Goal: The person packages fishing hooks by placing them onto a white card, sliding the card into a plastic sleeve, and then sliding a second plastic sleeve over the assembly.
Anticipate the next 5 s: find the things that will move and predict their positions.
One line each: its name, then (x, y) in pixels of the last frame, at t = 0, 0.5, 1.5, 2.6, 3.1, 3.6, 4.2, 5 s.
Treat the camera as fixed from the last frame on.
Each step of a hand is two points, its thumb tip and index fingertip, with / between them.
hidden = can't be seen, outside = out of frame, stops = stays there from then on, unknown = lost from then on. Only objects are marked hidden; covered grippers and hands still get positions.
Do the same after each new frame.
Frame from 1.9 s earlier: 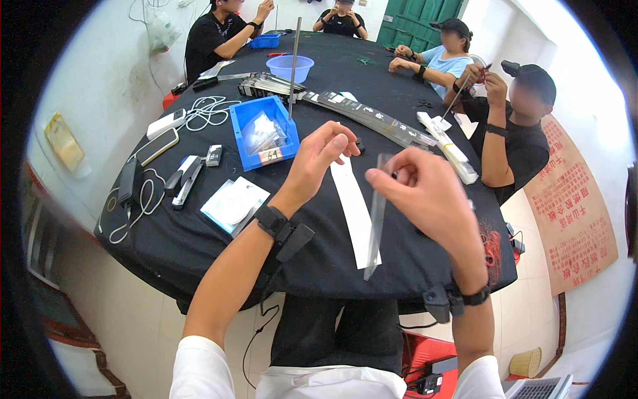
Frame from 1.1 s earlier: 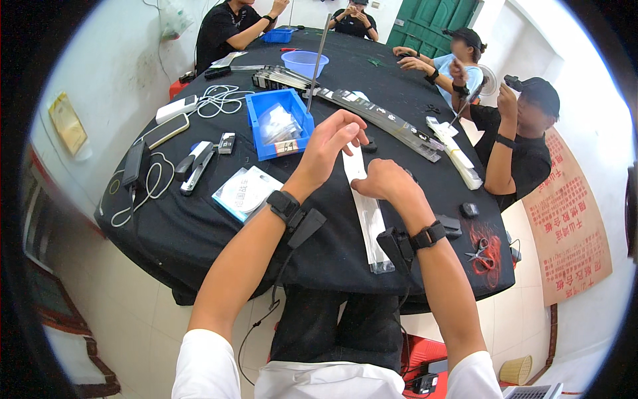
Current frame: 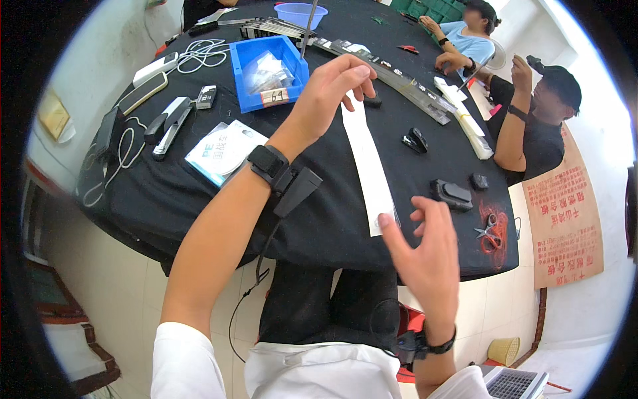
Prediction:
long white card: (369, 162) (367, 165) (368, 164) (368, 164) (368, 165) (368, 165) (370, 165) (354, 150)
clear plastic sleeve with fishing hooks: (377, 182) (373, 185) (373, 183) (374, 183) (374, 184) (373, 184) (375, 183) (362, 180)
left hand: (361, 68)/(374, 78) (360, 70)/(374, 82) (358, 71)/(372, 84) (358, 71)/(370, 85) (359, 71)/(371, 85) (359, 70)/(371, 86) (362, 69)/(373, 86) (328, 106)/(324, 110)
right hand: (385, 220)/(417, 204) (371, 227)/(400, 217) (374, 229)/(399, 218) (375, 228)/(400, 217) (401, 240)/(412, 218) (393, 236)/(395, 216) (392, 238)/(400, 221) (368, 136)/(365, 161)

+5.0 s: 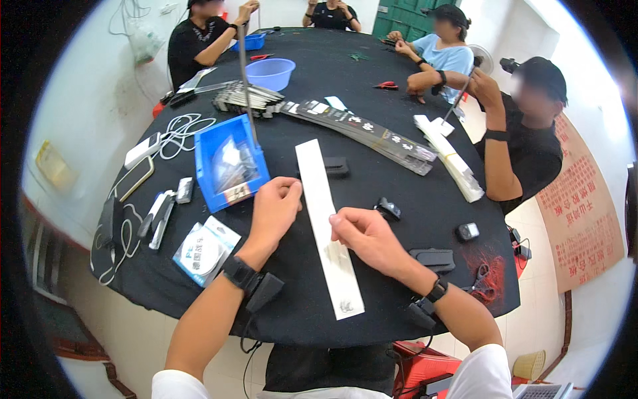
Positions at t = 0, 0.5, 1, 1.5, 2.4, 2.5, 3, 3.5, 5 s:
long white card: (326, 227) (328, 229) (328, 230) (329, 229) (329, 230) (332, 230) (335, 231) stops
left hand: (300, 182)/(300, 183) (304, 189)/(303, 186) (302, 191)/(300, 187) (301, 190)/(301, 187) (308, 190)/(307, 191) (312, 193)/(310, 193) (318, 196)/(315, 195) (325, 198)/(322, 198) (329, 204)/(327, 201)
right hand: (333, 218)/(336, 240) (335, 231)/(351, 238) (335, 230)/(350, 237) (334, 232)/(348, 238) (344, 220)/(352, 227) (346, 212)/(351, 217) (351, 210)/(352, 207) (351, 209)/(352, 206) (355, 208)/(352, 201)

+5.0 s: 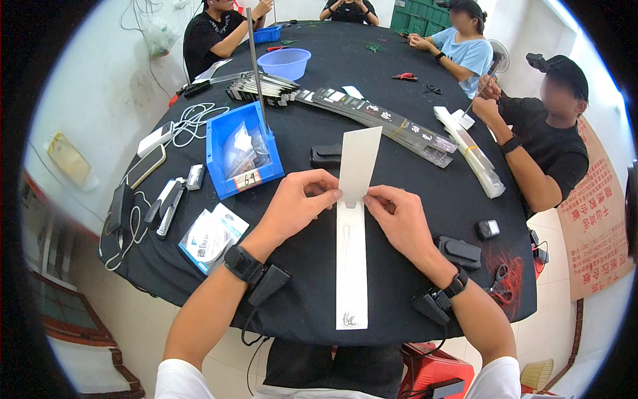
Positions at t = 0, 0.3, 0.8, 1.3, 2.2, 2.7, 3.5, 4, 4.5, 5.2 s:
long white card: (351, 224) (350, 224) (348, 226) (351, 227) (351, 227) (351, 228) (352, 228) (351, 228) (350, 229) (375, 210)
clear plastic sleeve with fishing hooks: (351, 263) (351, 263) (350, 265) (351, 265) (353, 265) (353, 266) (352, 267) (353, 267) (352, 267) (386, 245)
left hand: (342, 194)/(340, 191) (340, 193)/(339, 190) (342, 192)/(340, 190) (343, 193)/(343, 190) (345, 192)/(344, 189) (344, 193)/(343, 190) (345, 192)/(344, 190) (345, 192)/(344, 190) (344, 194)/(344, 191) (359, 182)/(362, 172)
right hand: (369, 199)/(366, 192) (368, 200)/(365, 192) (367, 200)/(364, 192) (368, 201)/(365, 193) (369, 200)/(371, 195) (369, 199)/(369, 196) (369, 200)/(370, 196) (369, 200)/(371, 196) (369, 203)/(370, 199) (391, 182)/(391, 180)

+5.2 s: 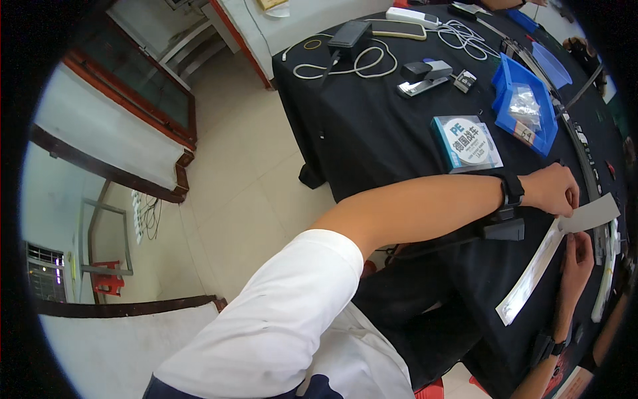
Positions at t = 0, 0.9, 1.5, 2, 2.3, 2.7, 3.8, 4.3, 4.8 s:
clear plastic sleeve with fishing hooks: (533, 274) (521, 277) stops
left hand: (567, 216)/(570, 211) (562, 213)/(562, 207) stops

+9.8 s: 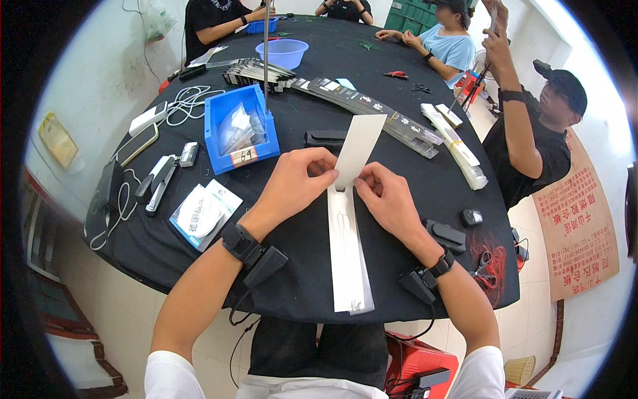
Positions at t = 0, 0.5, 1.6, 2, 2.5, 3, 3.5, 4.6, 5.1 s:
long white card: (341, 211) (341, 211) (338, 208) (344, 213) (332, 212) (336, 213) (331, 214) (341, 179) (341, 179)
left hand: (337, 173)/(335, 166) (333, 171)/(330, 162) (317, 156)/(311, 160) (302, 163)/(299, 172) (226, 316)/(240, 303) (170, 188)/(205, 181) (67, 119)/(91, 93) (226, 65)/(228, 61) (228, 75)/(232, 65)
right hand: (357, 181)/(360, 178) (362, 177)/(363, 174) (355, 184)/(353, 183) (361, 188)/(358, 187) (350, 187)/(348, 182) (350, 189)/(349, 184) (345, 193)/(342, 186) (371, 219)/(368, 213) (363, 218)/(359, 211)

